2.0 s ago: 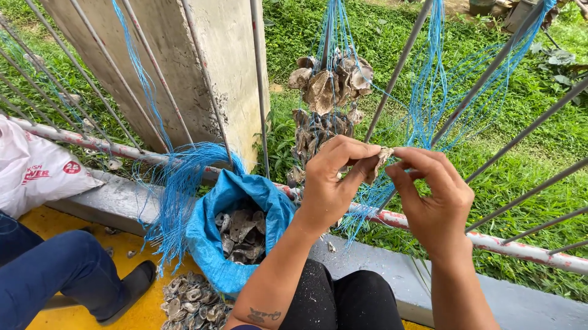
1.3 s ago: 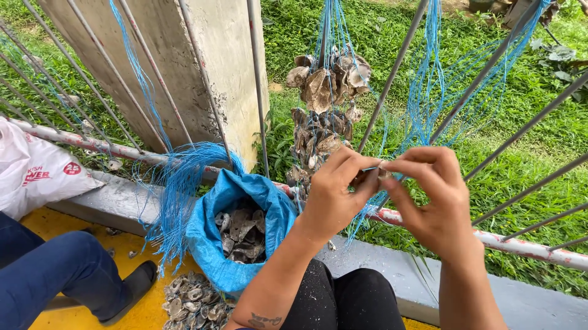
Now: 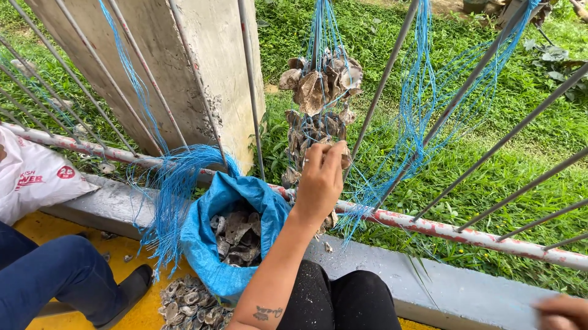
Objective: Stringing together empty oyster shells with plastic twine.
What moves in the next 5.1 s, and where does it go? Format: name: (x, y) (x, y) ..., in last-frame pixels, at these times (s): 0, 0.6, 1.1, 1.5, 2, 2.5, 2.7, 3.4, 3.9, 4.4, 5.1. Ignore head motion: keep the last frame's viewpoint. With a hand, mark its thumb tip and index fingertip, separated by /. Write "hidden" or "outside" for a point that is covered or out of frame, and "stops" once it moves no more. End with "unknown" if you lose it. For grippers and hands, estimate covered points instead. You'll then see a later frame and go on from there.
small rough oyster shell: (342, 156) (353, 153) (352, 146) (357, 143) (339, 147) (339, 150) (340, 153) (344, 158) (335, 152) (338, 154) (339, 152)
blue plastic twine strand: (395, 206) (366, 166) (381, 188) (384, 191) (372, 191) (393, 186) (416, 167) (340, 104) (331, 118) (335, 119) (335, 125)
left hand: (341, 160)/(343, 143) (351, 156)/(353, 138) (352, 148)/(354, 131) (355, 143)/(348, 122) (336, 149)/(334, 137) (336, 153)/(334, 143) (339, 157)/(336, 145) (343, 163)/(338, 147) (337, 162)/(336, 144) (344, 160)/(339, 144) (340, 155)/(340, 144)
right hand: (537, 311)/(520, 295) (372, 175)/(374, 175) (413, 236)/(407, 232) (413, 240)/(410, 234) (398, 228)/(398, 221) (431, 192)/(431, 186) (451, 165)/(464, 161) (364, 115)/(362, 106) (350, 119)/(333, 113) (351, 119)/(339, 113) (342, 139)/(337, 134)

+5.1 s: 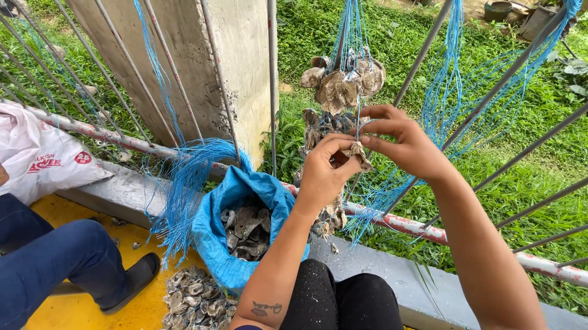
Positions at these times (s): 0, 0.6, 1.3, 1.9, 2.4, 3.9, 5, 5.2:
small rough oyster shell: (359, 156) (357, 157) (354, 148) (357, 148) (356, 148) (352, 146) (351, 159) (351, 158)
blue plastic twine strand: (357, 128) (361, 127) (375, 130) (361, 171) (357, 185) (358, 191) (351, 200) (351, 200)
left hand: (360, 159)/(360, 148) (358, 159)/(359, 149) (354, 154)/(354, 138) (355, 151)/(353, 136) (356, 153)/(355, 139) (354, 149)/(350, 135) (351, 166)/(348, 152) (351, 163)/(347, 151)
right hand: (364, 143)/(358, 138) (360, 143)/(356, 141) (397, 150)/(391, 148) (368, 204)/(365, 196) (363, 240)/(357, 232) (363, 246)/(359, 240) (353, 255)/(351, 246) (354, 252)/(353, 243)

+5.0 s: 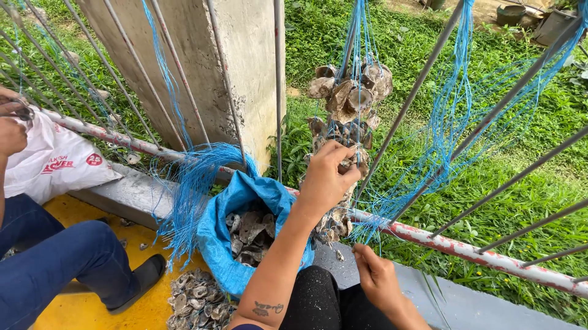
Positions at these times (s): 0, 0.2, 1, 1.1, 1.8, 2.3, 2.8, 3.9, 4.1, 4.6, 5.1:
small rough oyster shell: (356, 160) (357, 159) (366, 150) (366, 150) (422, 147) (441, 139) (434, 142) (423, 141) (414, 143) (409, 140) (402, 143)
blue plastic twine strand: (356, 202) (356, 202) (385, 186) (385, 190) (453, 188) (481, 189) (476, 196) (468, 197) (456, 193) (455, 194) (443, 200)
left hand: (356, 167)/(353, 153) (356, 164)/(352, 152) (243, 209)/(241, 204) (251, 212)/(250, 207) (267, 259)/(268, 252) (263, 249)/(255, 231) (274, 257)/(275, 245) (273, 260)/(276, 248) (275, 255)/(275, 248) (274, 252)/(272, 249) (257, 227)/(251, 225)
right hand: (358, 258)/(356, 248) (359, 255)/(358, 245) (403, 230)/(402, 224) (406, 229)/(404, 224) (500, 260)/(493, 252) (551, 282)/(546, 275) (557, 279)/(554, 272) (563, 291)/(564, 298) (552, 285)/(553, 295) (541, 283)/(541, 295) (549, 283)/(547, 297)

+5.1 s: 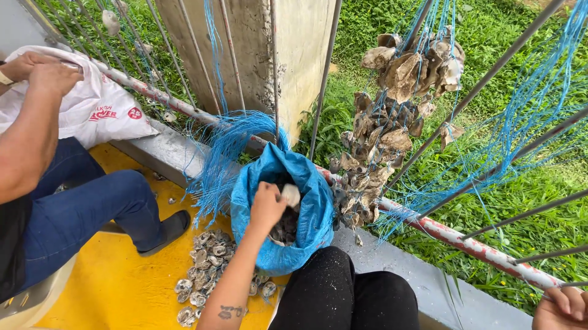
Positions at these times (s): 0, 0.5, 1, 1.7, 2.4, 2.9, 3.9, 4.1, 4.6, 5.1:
small rough oyster shell: (450, 135) (434, 139) (421, 128) (426, 119) stops
round pale oyster shell: (289, 195) (296, 158) (293, 159) (338, 162) (389, 167) (397, 176) (398, 179) (399, 182) (405, 182) (403, 185)
blue plastic twine strand: (482, 202) (456, 207) (442, 195) (444, 184) (445, 176) (437, 174) (416, 194) (411, 191) (401, 194) (413, 199)
left hand: (283, 200)/(278, 198) (285, 165)/(283, 167) (275, 157)/(282, 151) (331, 149)/(339, 138) (390, 189)/(380, 149) (396, 198)/(379, 150) (402, 204)/(372, 138) (400, 203)/(388, 157) (388, 196)/(396, 191) (402, 214)/(415, 209)
right hand: outside/(585, 321) (552, 269)/(544, 271) (465, 232)/(462, 224) (467, 211)/(462, 204) (468, 192)/(472, 192) (457, 189)/(463, 190) (418, 200)/(424, 198) (414, 198)/(418, 194) (410, 198)/(411, 197) (425, 195)/(418, 196)

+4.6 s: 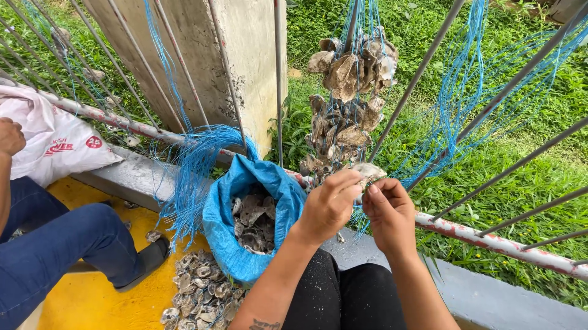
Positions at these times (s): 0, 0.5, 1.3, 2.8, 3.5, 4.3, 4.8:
round pale oyster shell: (367, 175) (366, 178) (364, 173) (365, 195) (360, 179) (354, 177) (353, 179)
blue plastic twine strand: (367, 187) (377, 190) (358, 174) (408, 210) (435, 230) (373, 197) (370, 201)
left hand: (353, 191)/(357, 185) (367, 206)/(376, 200) (345, 178)/(339, 173) (368, 195)/(365, 185) (365, 178)/(358, 167) (358, 177)/(351, 171) (358, 179)/(350, 173)
right hand: (375, 190)/(375, 188) (388, 185)/(382, 187) (381, 179)/(379, 178) (484, 227)/(469, 218) (526, 273)/(509, 259) (379, 219)/(377, 211) (385, 212)/(387, 208)

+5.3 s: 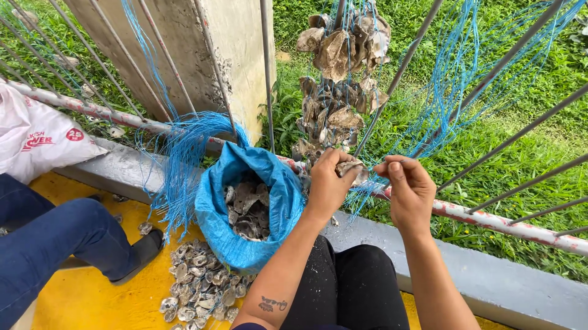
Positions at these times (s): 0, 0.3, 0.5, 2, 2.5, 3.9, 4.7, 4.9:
round pale oyster shell: (352, 171) (354, 169) (353, 171) (347, 169) (343, 160) (350, 168) stops
blue plastic twine strand: (372, 165) (370, 170) (368, 179) (355, 143) (349, 145) (358, 151) (355, 173) (354, 177)
left hand: (358, 169)/(350, 162) (363, 167)/(354, 159) (358, 169)/(350, 164) (349, 174)/(348, 167) (344, 166)/(345, 161) (357, 166)/(353, 162) (354, 161)/(346, 155) (352, 161)/(346, 155)
right hand: (395, 167)/(388, 160) (383, 178)/(378, 172) (379, 181)/(374, 177) (367, 136)/(358, 128) (369, 148)/(353, 139) (358, 161)/(362, 154) (357, 201)/(356, 196) (361, 207)/(355, 199)

